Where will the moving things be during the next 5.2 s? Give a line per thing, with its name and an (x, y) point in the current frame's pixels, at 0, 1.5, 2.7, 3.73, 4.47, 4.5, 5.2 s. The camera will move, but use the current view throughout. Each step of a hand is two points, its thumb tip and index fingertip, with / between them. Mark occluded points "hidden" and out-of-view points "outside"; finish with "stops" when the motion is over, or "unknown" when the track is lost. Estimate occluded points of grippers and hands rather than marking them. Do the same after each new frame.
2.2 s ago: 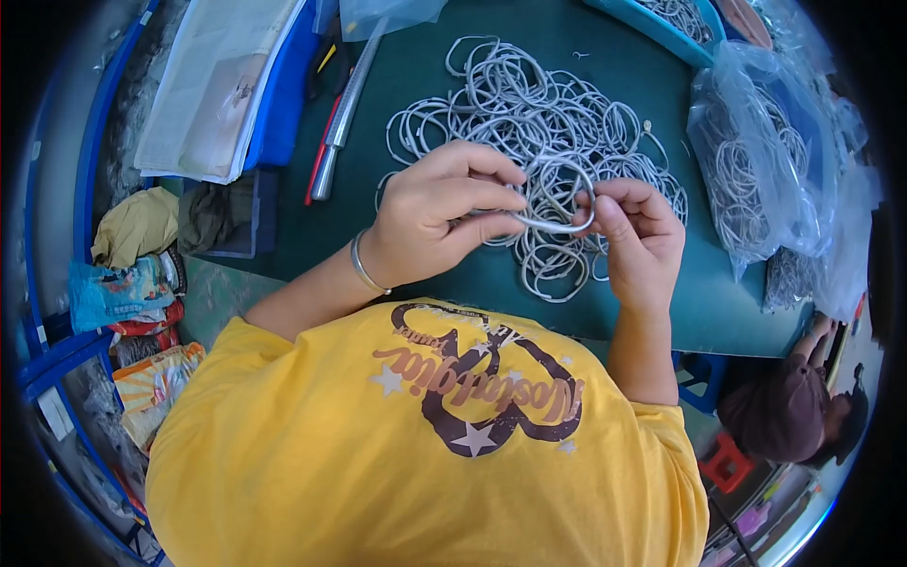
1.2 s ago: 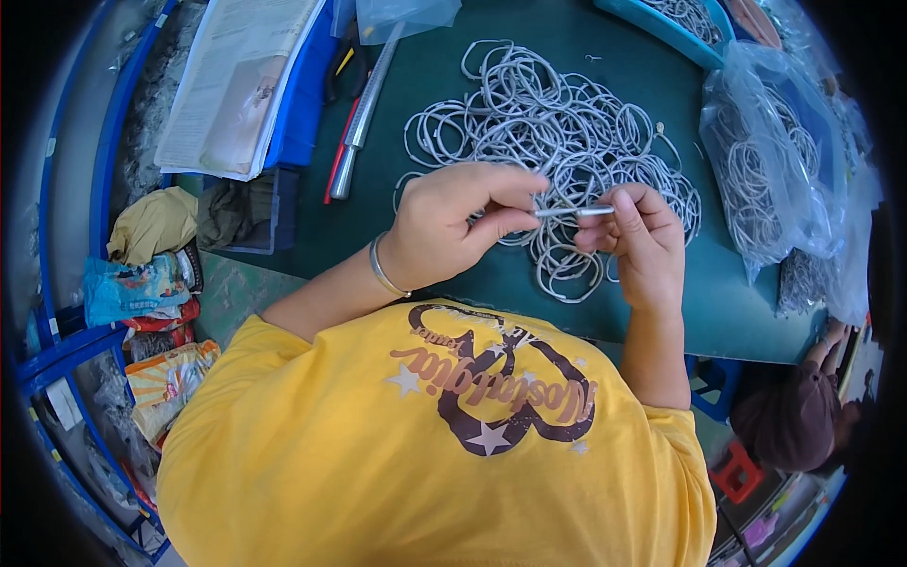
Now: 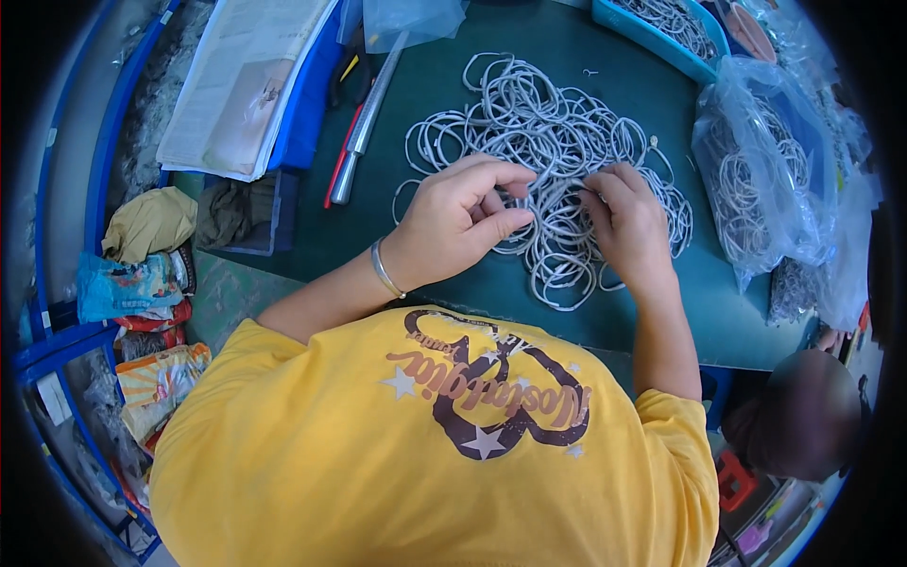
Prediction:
silver bangle: (558, 194) (555, 219) hidden hidden hidden hidden hidden
left hand: (519, 213)/(530, 177) (508, 208)/(515, 209) (517, 220)/(517, 210) (513, 204)/(516, 174) (530, 231)/(532, 213) (527, 232)/(529, 215) (512, 186)/(517, 151)
right hand: (590, 196)/(593, 184) (580, 216)/(581, 203) (687, 145)/(663, 103) (593, 198)/(596, 187) (583, 217)/(590, 199) (586, 215)/(593, 199) (597, 207)/(599, 195)

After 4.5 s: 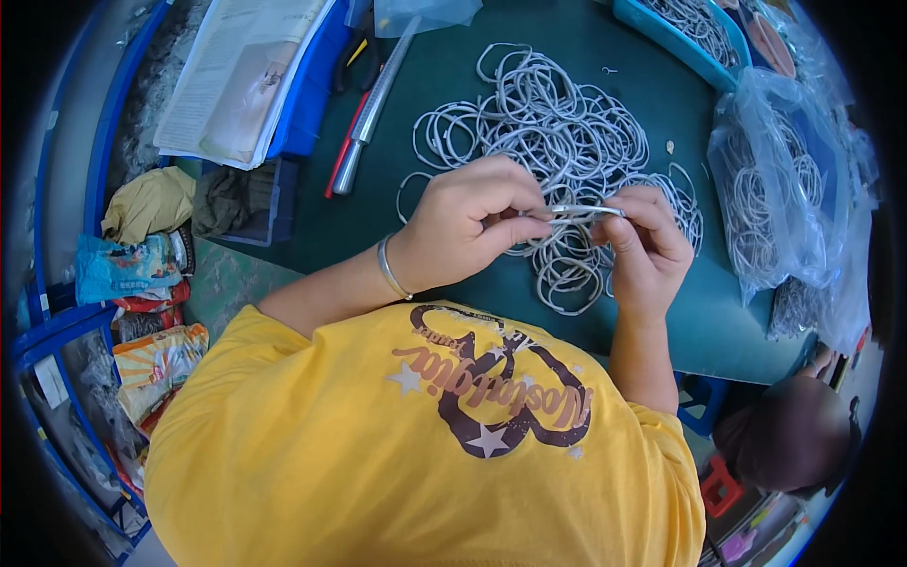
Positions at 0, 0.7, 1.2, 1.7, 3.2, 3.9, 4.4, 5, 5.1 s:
silver bangle: (581, 214) (570, 194) (573, 208) hidden hidden hidden hidden hidden hidden
left hand: (536, 233)/(540, 216) (523, 186)/(531, 149) (523, 198)/(531, 175) (509, 207)/(523, 205) (534, 227)/(541, 209) (516, 188)/(516, 141) (524, 213)/(533, 179) (469, 169)/(462, 145) (491, 197)/(490, 171)
right hand: (599, 220)/(607, 204) (609, 212)/(613, 199) (616, 203)/(590, 207) (822, 180)/(826, 177) (595, 204)/(594, 189) (601, 217)/(610, 185) (590, 218)/(592, 205) (830, 210)/(837, 200) (826, 208)/(831, 192)

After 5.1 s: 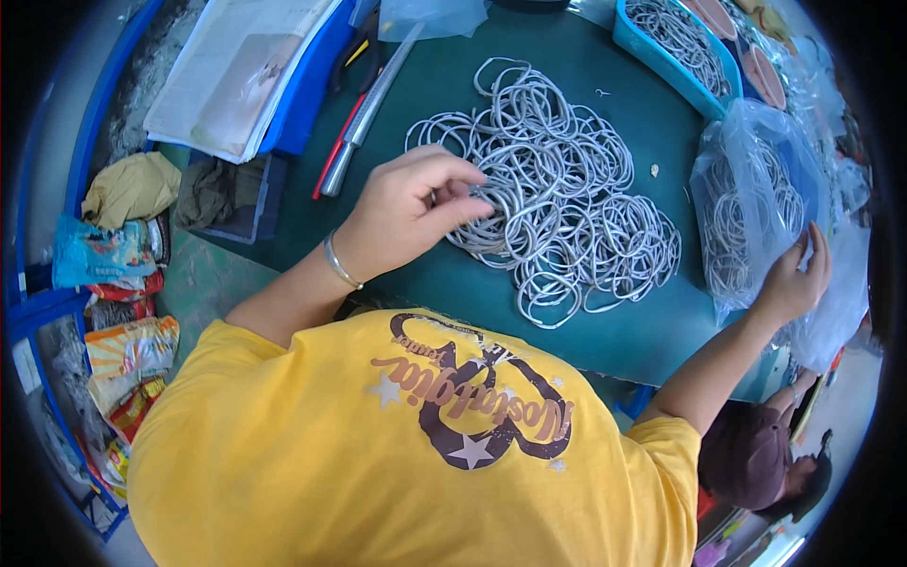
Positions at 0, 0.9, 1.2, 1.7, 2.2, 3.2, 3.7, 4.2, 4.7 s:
silver bangle: hidden (540, 259) (532, 293) (514, 319) (554, 329) (637, 273) (525, 271) (531, 242) hidden
silver bangle: (406, 204) (406, 204) (406, 204) (406, 204) (406, 204) (405, 207) (415, 237) (493, 264) (493, 256)
left hand: (478, 210)/(479, 185) (513, 267)/(523, 252) (493, 254)/(504, 270) (484, 314)/(492, 310) (513, 326)/(533, 326) (423, 243)/(414, 219) (401, 240)/(400, 237) (474, 254)/(479, 232) (464, 236)/(466, 224)
right hand: (803, 231)/(809, 217) (552, 271)/(566, 254) (553, 307)/(564, 298) (565, 320)/(554, 299) (586, 335)/(584, 318) (624, 244)/(626, 239) (486, 253)/(494, 226) (532, 249)/(537, 239) (517, 268)/(527, 249)

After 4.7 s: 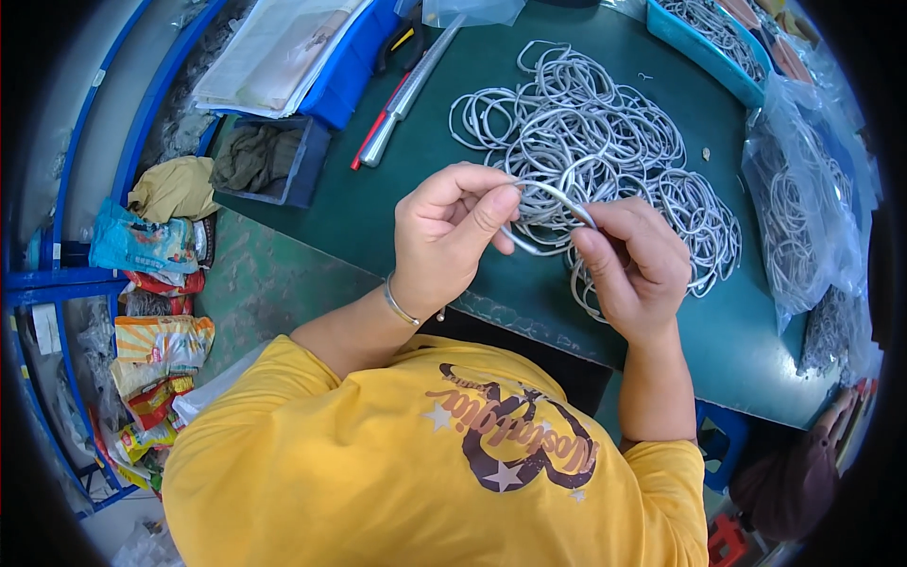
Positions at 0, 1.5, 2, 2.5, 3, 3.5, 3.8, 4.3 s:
silver bangle: hidden hidden hidden (602, 163) (663, 132) (626, 154) (628, 161) (614, 151)
silver bangle: hidden hidden hidden (551, 178) (591, 143) hidden hidden hidden
left hand: (512, 193)/(514, 183) (484, 209)/(490, 195) (535, 220)/(537, 195) (522, 181)/(522, 172) (558, 126)/(566, 110) (574, 152)/(581, 138) (579, 146)/(584, 139) (579, 154)/(581, 112)

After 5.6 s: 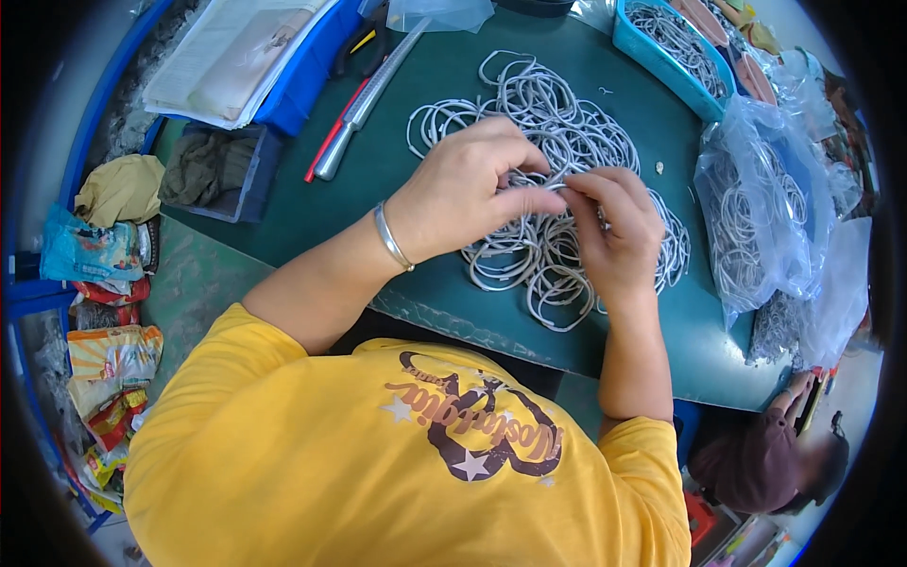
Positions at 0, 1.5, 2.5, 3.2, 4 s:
silver bangle: (553, 191) (574, 176) (814, 224) hidden hidden
silver bangle: hidden hidden hidden (675, 153) (630, 118)
left hand: (542, 189)/(539, 169) (535, 167)/(533, 129) (512, 150)/(509, 130) (526, 168)/(532, 141) (522, 167)/(541, 139)
right hand: (571, 193)/(576, 180) (602, 199)/(613, 182) (811, 208)/(817, 195) (699, 155)/(688, 138) (642, 117)/(624, 94)

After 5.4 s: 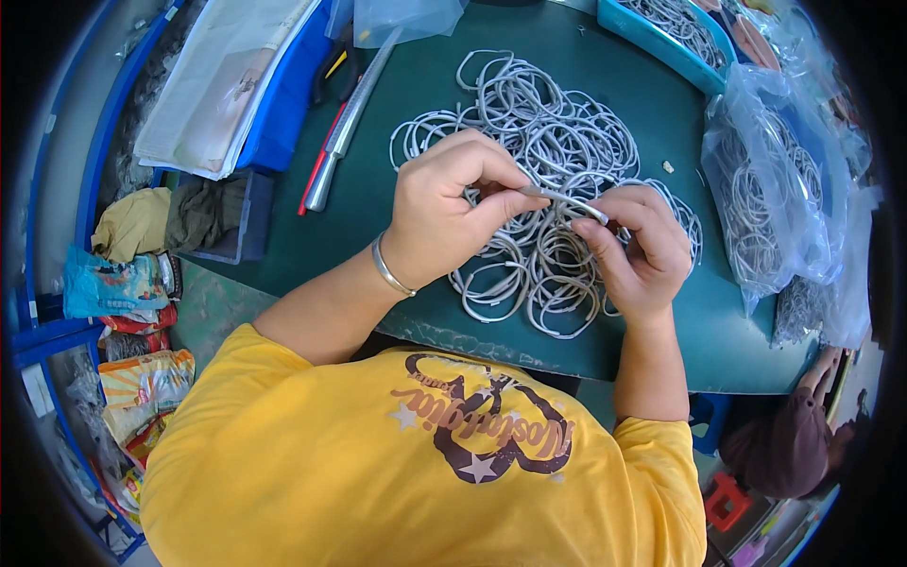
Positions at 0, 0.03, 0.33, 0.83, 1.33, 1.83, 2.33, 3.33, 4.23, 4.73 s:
silver bangle: hidden hidden hidden hidden hidden (559, 174) (577, 197) (579, 199) hidden hidden
left hand: (528, 203)/(522, 182) (527, 205)/(521, 181) (533, 200)/(540, 179) (530, 184)/(529, 151) (512, 156)/(520, 122) (529, 180)/(532, 153) (538, 192)/(540, 173) (546, 223)/(534, 160) (497, 144)/(493, 125) (494, 133)/(487, 114)
right hand: (574, 222)/(591, 206) (577, 222)/(596, 206) (584, 220)/(599, 203) (644, 182)/(633, 165) (825, 185)/(836, 186) (591, 188)/(590, 170) (602, 199)/(607, 188) (612, 189)/(602, 172) (746, 141)/(743, 125) (695, 122)/(697, 120)

